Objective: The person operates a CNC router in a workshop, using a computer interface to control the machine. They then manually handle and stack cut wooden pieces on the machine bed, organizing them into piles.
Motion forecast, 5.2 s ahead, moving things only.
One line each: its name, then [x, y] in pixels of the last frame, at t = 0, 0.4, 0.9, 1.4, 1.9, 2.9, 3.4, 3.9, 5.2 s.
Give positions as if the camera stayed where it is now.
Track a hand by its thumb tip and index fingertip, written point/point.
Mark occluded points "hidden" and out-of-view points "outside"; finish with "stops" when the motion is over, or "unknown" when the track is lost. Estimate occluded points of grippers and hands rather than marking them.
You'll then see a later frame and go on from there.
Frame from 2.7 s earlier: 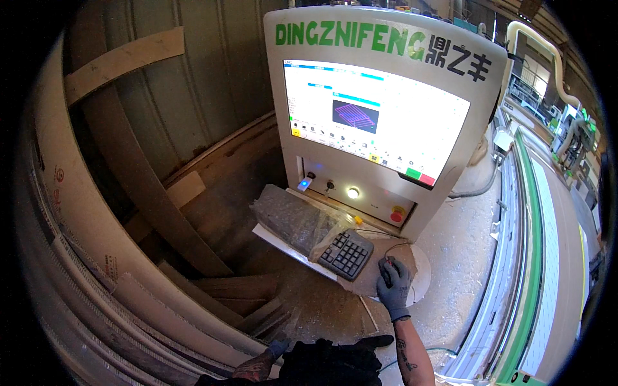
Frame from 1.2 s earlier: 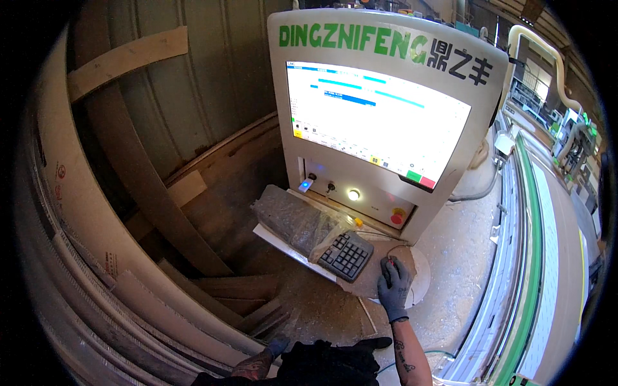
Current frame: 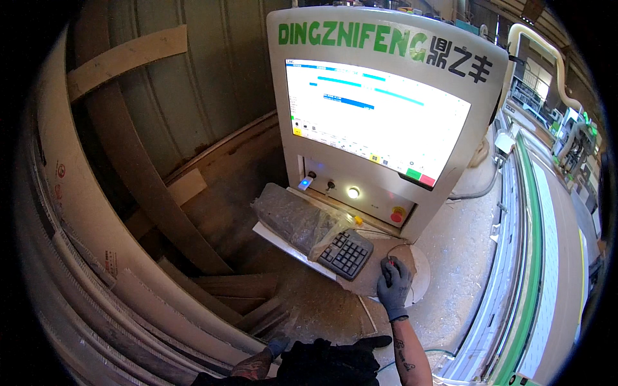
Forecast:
left hand: [288, 344]/[290, 341] [288, 345]/[290, 342] [290, 342]/[289, 337] [290, 341]/[289, 338] [289, 341]/[289, 340] [289, 340]/[289, 341] [288, 342]/[289, 338] [296, 332]/[297, 330] [402, 375]/[398, 372]
right hand: [386, 277]/[389, 263] [387, 277]/[390, 263] [386, 276]/[389, 262] [387, 275]/[390, 261] [385, 275]/[390, 262] [386, 277]/[392, 266] [387, 279]/[392, 268] [388, 276]/[394, 266] outside

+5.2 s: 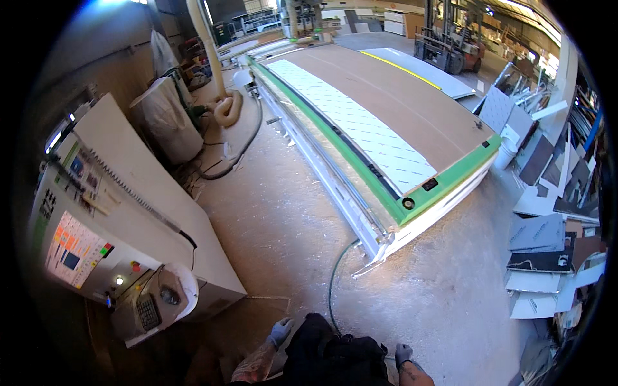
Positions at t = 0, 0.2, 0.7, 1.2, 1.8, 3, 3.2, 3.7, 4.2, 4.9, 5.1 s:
left hand: [292, 322]/[293, 320] [311, 305]/[310, 305] [383, 211]/[381, 211] [404, 185]/[400, 190] [410, 182]/[404, 190] [411, 191]/[399, 188] [404, 186]/[395, 191] [404, 193]/[395, 200] [405, 189]/[395, 198] stops
right hand: [398, 343]/[398, 345] [406, 310]/[406, 310] [431, 214]/[435, 212] [425, 176]/[431, 172] [428, 175]/[432, 172] [431, 179]/[431, 172] [429, 171]/[431, 169] [428, 178]/[432, 173] stops

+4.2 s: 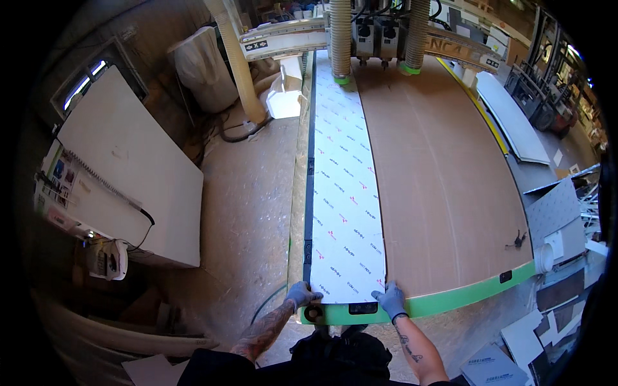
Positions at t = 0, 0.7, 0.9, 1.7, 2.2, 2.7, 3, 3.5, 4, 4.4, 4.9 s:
left hand: [323, 295]/[311, 294] [324, 295]/[312, 295] [324, 296]/[311, 296] [323, 295]/[310, 295] [325, 295]/[312, 295] [356, 304]/[354, 289] [368, 311]/[361, 297] [371, 302]/[352, 294] [500, 274]/[500, 266] [520, 290]/[519, 287] [521, 303]/[514, 305]
right hand: [374, 293]/[387, 289] [376, 293]/[385, 290] [375, 293]/[385, 291] [375, 293]/[386, 289] [389, 310]/[398, 303] [421, 372]/[422, 372] [440, 379]/[438, 380] [477, 355]/[476, 355] [490, 362]/[488, 363] [514, 353]/[511, 353] [543, 319]/[541, 321]

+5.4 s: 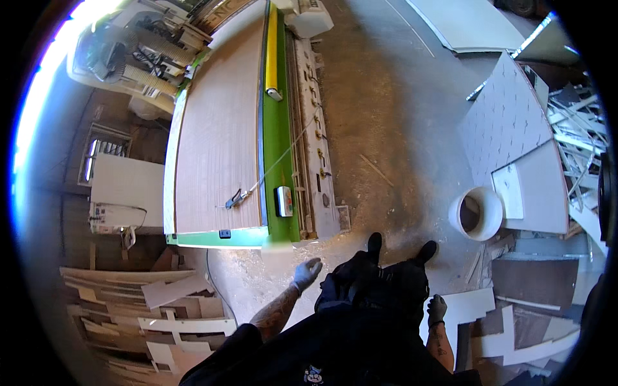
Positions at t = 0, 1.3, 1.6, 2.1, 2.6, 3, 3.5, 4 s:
left hand: [321, 264]/[318, 261] [370, 233]/[364, 238] [363, 100]/[359, 104] [364, 34]/[363, 41] outside/[355, 1] outside outside outside
right hand: [436, 295]/[432, 297] [483, 162]/[482, 164] [481, 130]/[481, 133] [451, 38]/[451, 41] outside outside outside outside

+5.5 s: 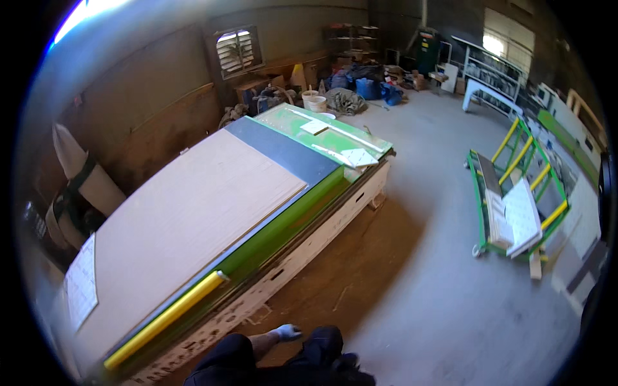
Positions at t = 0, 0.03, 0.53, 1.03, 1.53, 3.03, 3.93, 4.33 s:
left hand: [302, 336]/[301, 333] [304, 334]/[302, 332] [387, 210]/[383, 215] [416, 143]/[412, 146] [395, 135]/[394, 140] [324, 80]/[323, 82] [305, 78]/[303, 81] [304, 84]/[302, 88]
right hand: [393, 374]/[396, 371] [406, 362]/[407, 359] [452, 239]/[451, 242] [452, 171]/[453, 174] [431, 121]/[430, 123] [353, 81]/[353, 82] [305, 74]/[304, 76] [308, 89]/[308, 90]

